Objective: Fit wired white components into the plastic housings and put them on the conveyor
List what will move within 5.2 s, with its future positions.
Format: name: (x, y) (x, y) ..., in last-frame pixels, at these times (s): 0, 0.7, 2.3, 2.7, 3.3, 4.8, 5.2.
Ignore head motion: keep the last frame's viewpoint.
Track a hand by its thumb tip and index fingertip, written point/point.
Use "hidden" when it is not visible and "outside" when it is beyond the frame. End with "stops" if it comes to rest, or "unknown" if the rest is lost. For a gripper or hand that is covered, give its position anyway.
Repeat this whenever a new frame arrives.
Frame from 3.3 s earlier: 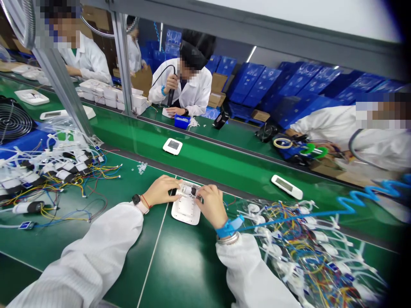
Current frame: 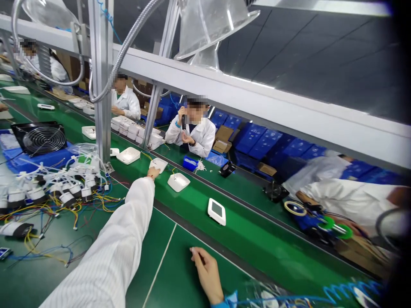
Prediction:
white plastic housing: (159, 165) (177, 159) stops
white plastic housing: (128, 155) (132, 160) (169, 251) (172, 253) stops
wired white pump with tubes: (16, 229) (16, 229) outside outside (133, 220) (184, 258) (175, 242)
left hand: (160, 168)/(158, 166) (143, 168)/(141, 164) outside (20, 235)/(30, 223) (144, 204)/(148, 198) (202, 254)/(206, 245) (194, 236)/(198, 235)
right hand: (193, 250)/(189, 255) (193, 248)/(190, 252) (176, 231)/(180, 222) (142, 210)/(143, 215) unknown

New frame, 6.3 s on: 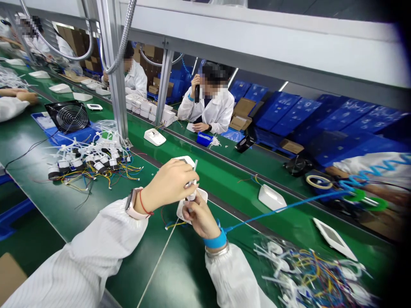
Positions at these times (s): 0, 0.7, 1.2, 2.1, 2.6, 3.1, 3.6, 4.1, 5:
wired white pump with tubes: (191, 194) (205, 199) (194, 191) (189, 193) (189, 192) (195, 193) stops
left hand: (196, 183)/(196, 182) (199, 190)/(198, 188) (188, 190)/(188, 189) (186, 198)/(188, 192) (185, 202)/(188, 192) (185, 198)/(188, 195) stops
right hand: (183, 201)/(185, 190) (211, 206)/(211, 203) (198, 197)/(197, 194) (188, 195)/(185, 195) (185, 198)/(183, 200) (207, 199)/(205, 201) (200, 203)/(200, 203) stops

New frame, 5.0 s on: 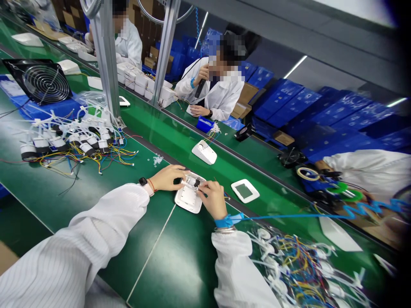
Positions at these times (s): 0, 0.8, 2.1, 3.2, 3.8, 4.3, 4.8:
white plastic housing: (189, 196) (189, 196) (191, 196) (186, 204) (184, 156) (178, 136) (173, 121)
wired white pump with tubes: (192, 181) (193, 181) (194, 182) (185, 186) (173, 153) hidden hidden
left hand: (183, 186)/(186, 182) (183, 186)/(187, 183) (184, 184)/(187, 183) (183, 190)/(187, 178) (171, 149)/(169, 149) unknown
right hand: (198, 190)/(197, 188) (198, 193)/(198, 191) (202, 198)/(205, 197) (198, 203)/(193, 195) (207, 197)/(201, 193) (204, 194)/(197, 192) (204, 194)/(197, 193)

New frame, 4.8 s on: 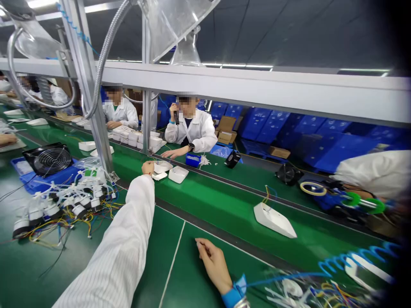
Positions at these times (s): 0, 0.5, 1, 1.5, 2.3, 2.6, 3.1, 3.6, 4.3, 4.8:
white plastic housing: (161, 167) (181, 151) stops
wired white pump with tubes: hidden hidden hidden (57, 205) (120, 269) (93, 292) outside (64, 183) hidden hidden
left hand: (154, 160)/(152, 159) (127, 159)/(127, 169) (90, 184)/(89, 184) (64, 185)/(70, 176) outside/(145, 295) (109, 283)/(116, 280) outside (16, 114)/(41, 130) unknown
right hand: (198, 243)/(194, 241) (190, 244)/(189, 241) (155, 219)/(156, 220) (154, 215)/(152, 218) (148, 216)/(147, 219) (149, 217)/(148, 220) (152, 221)/(151, 224) (152, 222)/(151, 225) (153, 223)/(151, 226) (164, 225)/(162, 228)

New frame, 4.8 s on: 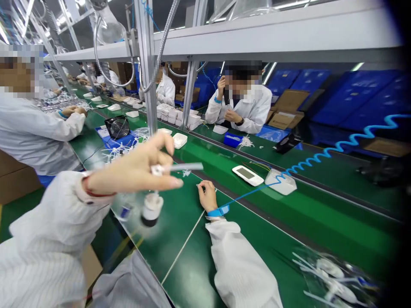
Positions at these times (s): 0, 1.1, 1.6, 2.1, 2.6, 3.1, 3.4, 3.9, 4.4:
white plastic housing: (179, 140) (179, 140) (179, 140) (179, 140) (201, 148) (209, 150) (215, 160) (229, 202) (221, 209)
wired white pump with tubes: hidden (223, 236) (224, 239) (221, 239) (208, 215) (207, 212) (214, 230) (216, 235) (196, 223)
right hand: (200, 186)/(198, 188) (225, 214)/(223, 216) (225, 214)/(226, 218) (228, 184)/(226, 188) (207, 156)/(210, 156) (215, 158)/(216, 158) (222, 170)/(227, 166) (237, 213)/(240, 205) (233, 217)/(234, 208)

